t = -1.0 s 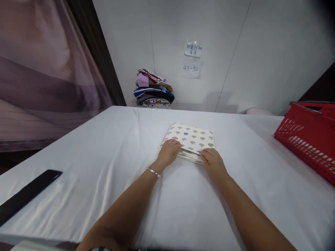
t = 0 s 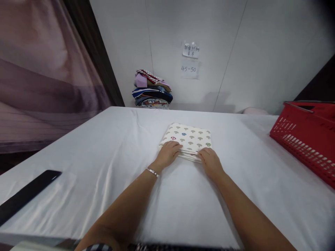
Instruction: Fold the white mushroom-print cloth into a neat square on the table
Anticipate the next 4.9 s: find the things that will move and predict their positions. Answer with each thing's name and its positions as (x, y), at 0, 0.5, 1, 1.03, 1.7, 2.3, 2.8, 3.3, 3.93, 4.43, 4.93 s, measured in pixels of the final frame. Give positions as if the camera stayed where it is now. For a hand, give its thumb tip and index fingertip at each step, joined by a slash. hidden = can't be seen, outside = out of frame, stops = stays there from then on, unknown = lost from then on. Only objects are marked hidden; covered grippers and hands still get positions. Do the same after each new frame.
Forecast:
left hand: (180, 151)/(184, 147) (178, 150)/(182, 149) (180, 153)/(183, 149) (180, 152)/(183, 149) (180, 151)/(182, 152) (175, 152)/(179, 148) (175, 148)/(177, 147) (174, 148)/(174, 145) (178, 153)/(180, 155) unknown
right hand: (200, 154)/(197, 155) (200, 155)/(197, 156) (198, 157)/(195, 155) (198, 157)/(195, 154) (200, 156)/(196, 154) (200, 159)/(196, 155) (199, 158)/(196, 154) (186, 151)/(184, 149) stops

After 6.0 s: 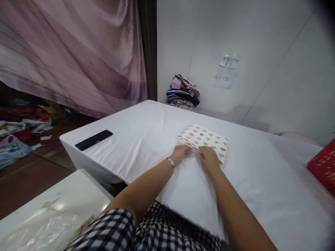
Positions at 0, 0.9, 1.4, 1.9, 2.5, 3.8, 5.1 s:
white mushroom-print cloth: (203, 142) (203, 141) (203, 141) (203, 142) (204, 142) (203, 141) (203, 156)
left hand: (190, 147)/(190, 147) (197, 150)/(197, 149) (196, 149)/(196, 149) unknown
right hand: (202, 153)/(198, 148) (202, 152)/(198, 147) (201, 153)/(198, 148) (203, 154)/(198, 151) (203, 154)/(197, 152) (202, 153)/(198, 151) (222, 160)/(229, 151)

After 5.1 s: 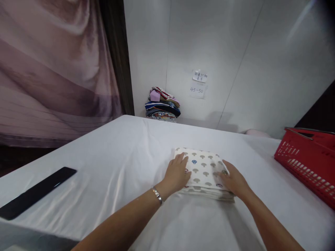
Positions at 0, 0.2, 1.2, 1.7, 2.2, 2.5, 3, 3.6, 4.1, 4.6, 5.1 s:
white mushroom-print cloth: (202, 172) (200, 172) (197, 173) (199, 170) (198, 172) (199, 171) (198, 160) stops
left hand: (188, 172)/(187, 158) (192, 173)/(188, 162) (191, 162)/(185, 153) (193, 162)/(187, 153) (193, 172)/(190, 165) (182, 170)/(173, 161) (184, 161)/(174, 156) (198, 174)/(197, 170) (197, 176)/(197, 176) (197, 175)/(197, 174) (198, 177)/(196, 176)
right hand: (219, 172)/(222, 160) (210, 174)/(209, 164) (204, 161)/(207, 154) (202, 178)/(202, 167) (212, 177)/(211, 170) (222, 182)/(226, 172) (218, 167)/(220, 158) (212, 174)/(207, 172) (214, 177)/(209, 175) (214, 176)/(209, 174) (214, 179)/(209, 175)

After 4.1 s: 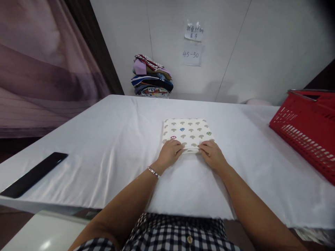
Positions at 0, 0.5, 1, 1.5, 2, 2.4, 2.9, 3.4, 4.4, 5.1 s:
left hand: (184, 150)/(185, 149) (185, 148)/(185, 148) (186, 151)/(184, 150) (184, 149)/(185, 149) (183, 151)/(187, 151) (184, 150)/(186, 151) (183, 149)/(185, 151) (183, 151)/(186, 149) (164, 154)/(164, 148) (173, 148)/(174, 142)

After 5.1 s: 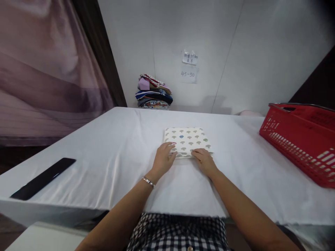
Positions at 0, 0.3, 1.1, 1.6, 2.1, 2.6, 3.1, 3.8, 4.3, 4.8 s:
left hand: (174, 153)/(175, 147) (182, 157)/(184, 149) (181, 156)/(184, 149) (181, 157)/(184, 149) (179, 157)/(184, 150) (185, 159)/(187, 153) (194, 156)/(195, 150) (194, 156)/(195, 155) stops
right hand: (196, 156)/(189, 154) (202, 155)/(198, 153) (208, 147)/(212, 153) (207, 151)/(213, 154) (207, 150)/(210, 153) (213, 148)/(216, 148) (206, 155)/(201, 150) stops

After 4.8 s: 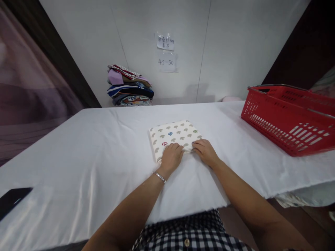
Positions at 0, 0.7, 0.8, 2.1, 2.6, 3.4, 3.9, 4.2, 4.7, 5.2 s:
left hand: (183, 151)/(183, 149) (182, 150)/(182, 149) (182, 151)/(183, 148) (190, 149)/(190, 150) (190, 147)/(190, 149) (188, 150)/(189, 150) (188, 150)/(189, 149) (188, 151)/(189, 151) (184, 152)/(184, 153) (182, 151)/(183, 151)

